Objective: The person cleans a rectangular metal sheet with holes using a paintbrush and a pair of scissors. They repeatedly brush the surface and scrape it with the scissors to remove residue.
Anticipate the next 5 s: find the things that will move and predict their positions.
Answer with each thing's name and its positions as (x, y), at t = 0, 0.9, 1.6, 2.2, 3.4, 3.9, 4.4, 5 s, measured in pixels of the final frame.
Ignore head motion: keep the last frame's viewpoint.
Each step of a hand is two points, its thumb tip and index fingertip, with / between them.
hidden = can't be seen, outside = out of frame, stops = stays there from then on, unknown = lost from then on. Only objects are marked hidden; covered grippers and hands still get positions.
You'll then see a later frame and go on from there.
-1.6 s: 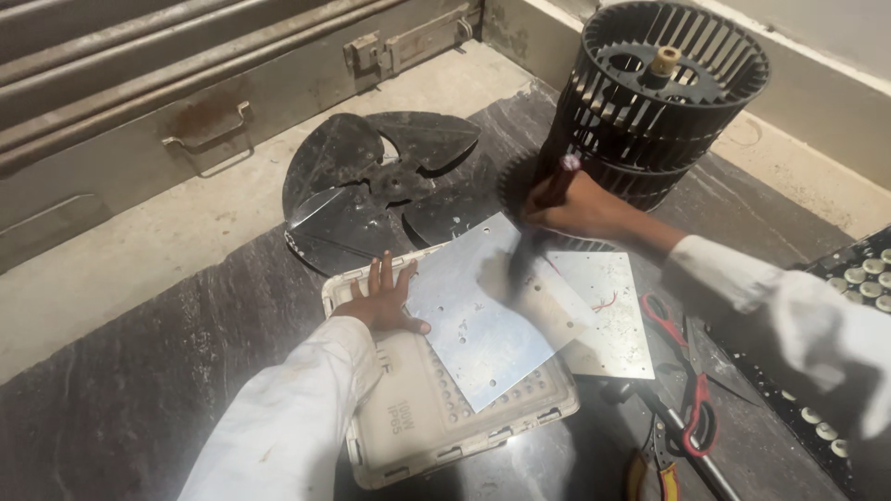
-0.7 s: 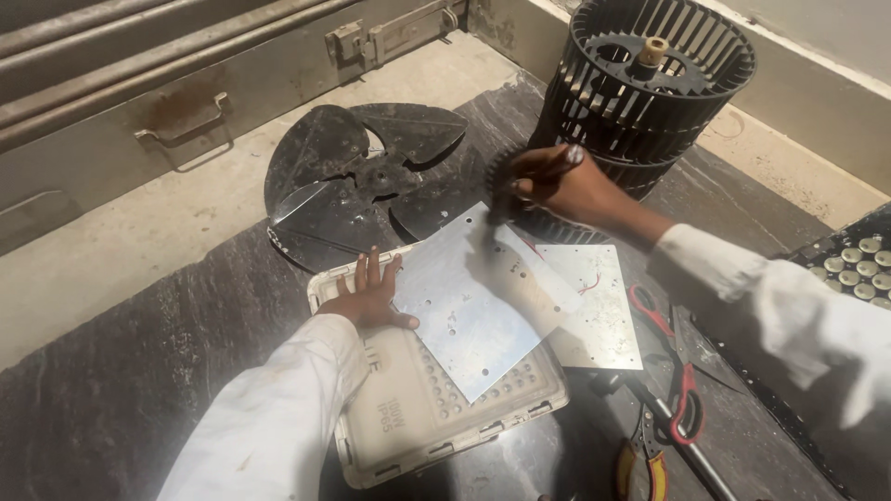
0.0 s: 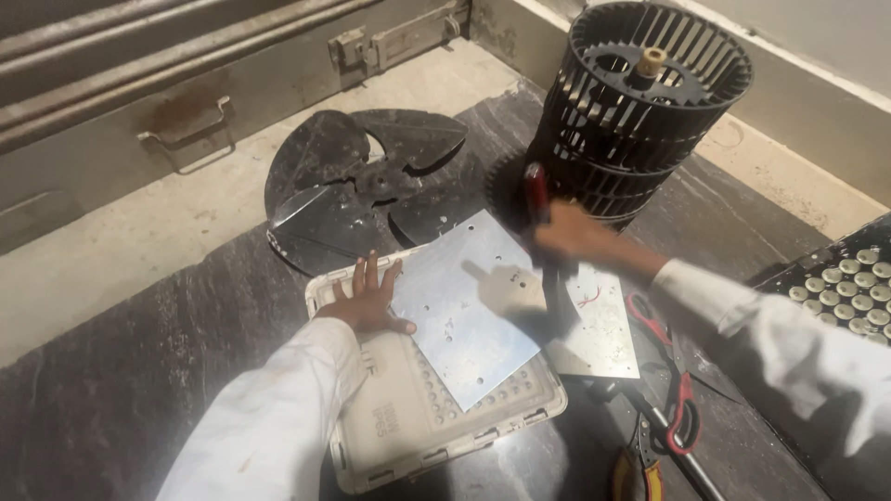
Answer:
paintbrush with dark red handle: (547, 248) (538, 236) (525, 306) (530, 310) (548, 288) (574, 284) (580, 354) (580, 354)
left hand: (413, 336)/(398, 260) (417, 335)/(401, 259) (414, 335)/(400, 261) (415, 333)/(401, 258) (422, 329)/(402, 254) (418, 332)/(400, 258) (412, 330)/(391, 254) (429, 236)/(422, 244)
right hand: (531, 237)/(535, 241) (515, 227)/(503, 245) (524, 302)/(508, 308) (549, 307)/(517, 311) (556, 281)/(541, 284) (581, 279)/(564, 284) (622, 309)/(621, 298) (650, 380)/(661, 356)

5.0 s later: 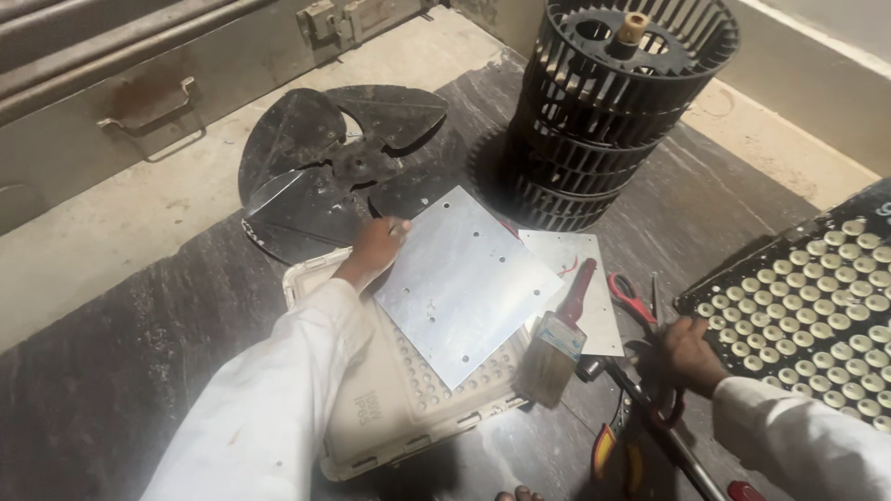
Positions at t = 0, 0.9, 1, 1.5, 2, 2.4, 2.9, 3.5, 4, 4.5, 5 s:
shiny metal sheet with holes: (464, 285) (445, 233) (445, 211) (446, 194) (429, 222) (442, 247) stops
red-handled scissors: (657, 334) (594, 254) (562, 270) (543, 278) (525, 288) (517, 310) (526, 314) (522, 316) (530, 309) (533, 311) (540, 301)
left hand: (414, 220)/(407, 228) (382, 184)/(391, 187) (364, 177)/(369, 178) (365, 185)/(378, 194) (358, 228)/(367, 237) (380, 254)/(386, 258) (377, 254)/(381, 251) (380, 256)/(384, 252) (380, 252)/(386, 253) (379, 253)/(387, 258) (375, 243)/(381, 245)
right hand: (638, 355)/(648, 332) (611, 277)/(594, 257) (558, 278)/(563, 281) (537, 275)/(547, 290) (518, 286)/(529, 304) (505, 304)/(510, 318) (523, 313)/(531, 336) (530, 317)/(534, 332) (532, 316)/(532, 336) (542, 310)/(545, 324) (540, 311)/(544, 331)

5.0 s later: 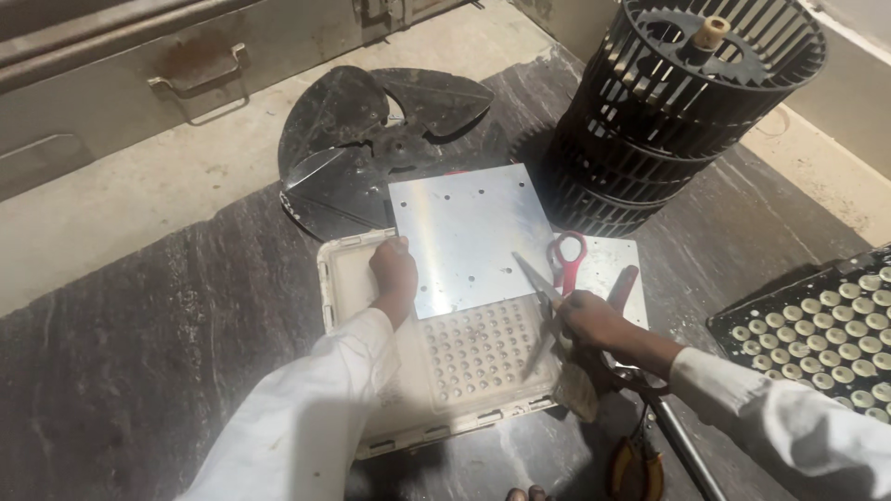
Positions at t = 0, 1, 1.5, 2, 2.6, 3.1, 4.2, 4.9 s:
right hand: (560, 317)/(561, 337) (562, 308)/(569, 324) (563, 302)/(572, 325) (556, 303)/(566, 319) (563, 306)/(571, 322) (563, 304)/(574, 324) (557, 302)/(559, 309) (552, 314)/(553, 323)

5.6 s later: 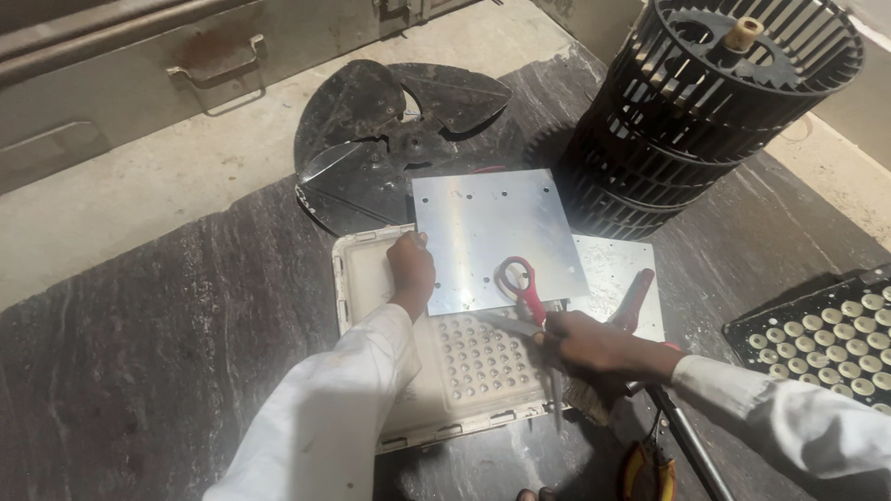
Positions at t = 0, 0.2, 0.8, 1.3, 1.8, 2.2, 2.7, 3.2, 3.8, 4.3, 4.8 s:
red-handled scissors: (544, 333) (550, 334) (546, 319) (545, 317) (540, 321) (532, 326) (532, 292) (534, 298) (551, 256) (549, 256) (538, 274)
right hand: (540, 340)/(546, 354) (548, 336)/(557, 351) (544, 325)/(547, 335) (540, 328)/(544, 339) (548, 329)/(547, 341) (548, 329)/(534, 334) (539, 308)/(535, 317) (542, 306)/(537, 309) (538, 267)/(544, 280) (542, 273)/(543, 280) (541, 275)/(541, 274)

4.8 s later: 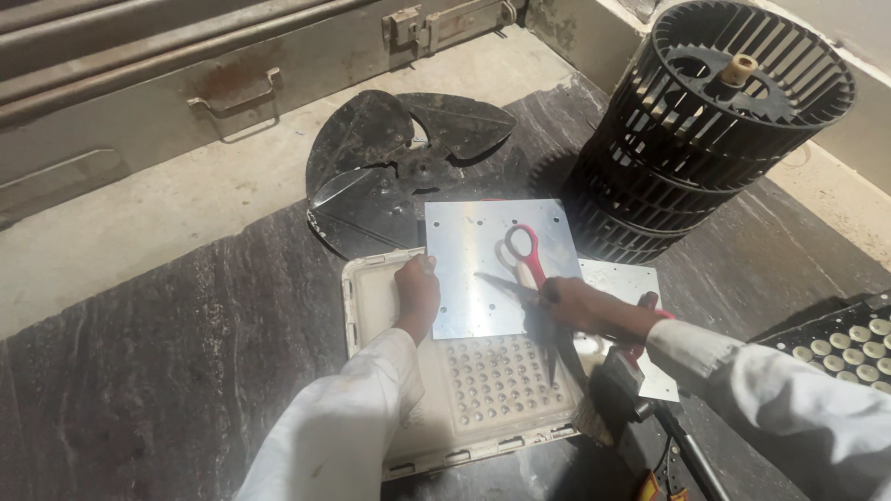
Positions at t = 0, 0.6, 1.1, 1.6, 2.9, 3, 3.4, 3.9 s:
red-handled scissors: (543, 296) (548, 276) (546, 290) (531, 282) (583, 294) (588, 328) (589, 339) (590, 344)
right hand: (546, 297)/(546, 296) (547, 290)/(545, 294) (542, 297)/(545, 306) (522, 289)/(531, 296) (571, 306)/(573, 305) (582, 327)/(583, 329) (588, 344)/(593, 354) (582, 346)/(596, 359)

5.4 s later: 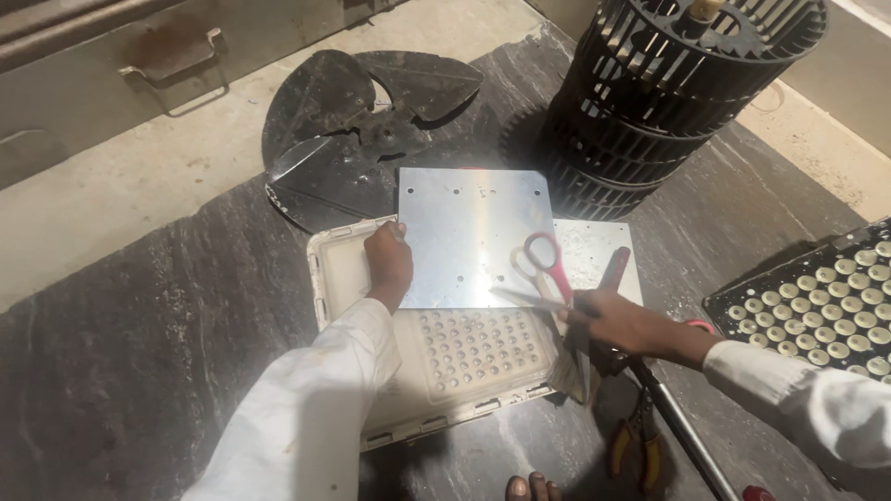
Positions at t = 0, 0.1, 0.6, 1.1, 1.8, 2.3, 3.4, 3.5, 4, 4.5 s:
red-handled scissors: (571, 309) (566, 328) (569, 319) (588, 317) (593, 297) (559, 214) stops
right hand: (559, 318)/(572, 332) (563, 328)/(575, 346) (560, 323)/(575, 334) (580, 319)/(595, 332) (583, 297)/(596, 306) (538, 216)/(553, 222) (534, 211)/(558, 228) (536, 207)/(556, 224) (537, 212)/(561, 225) (534, 210)/(553, 223)

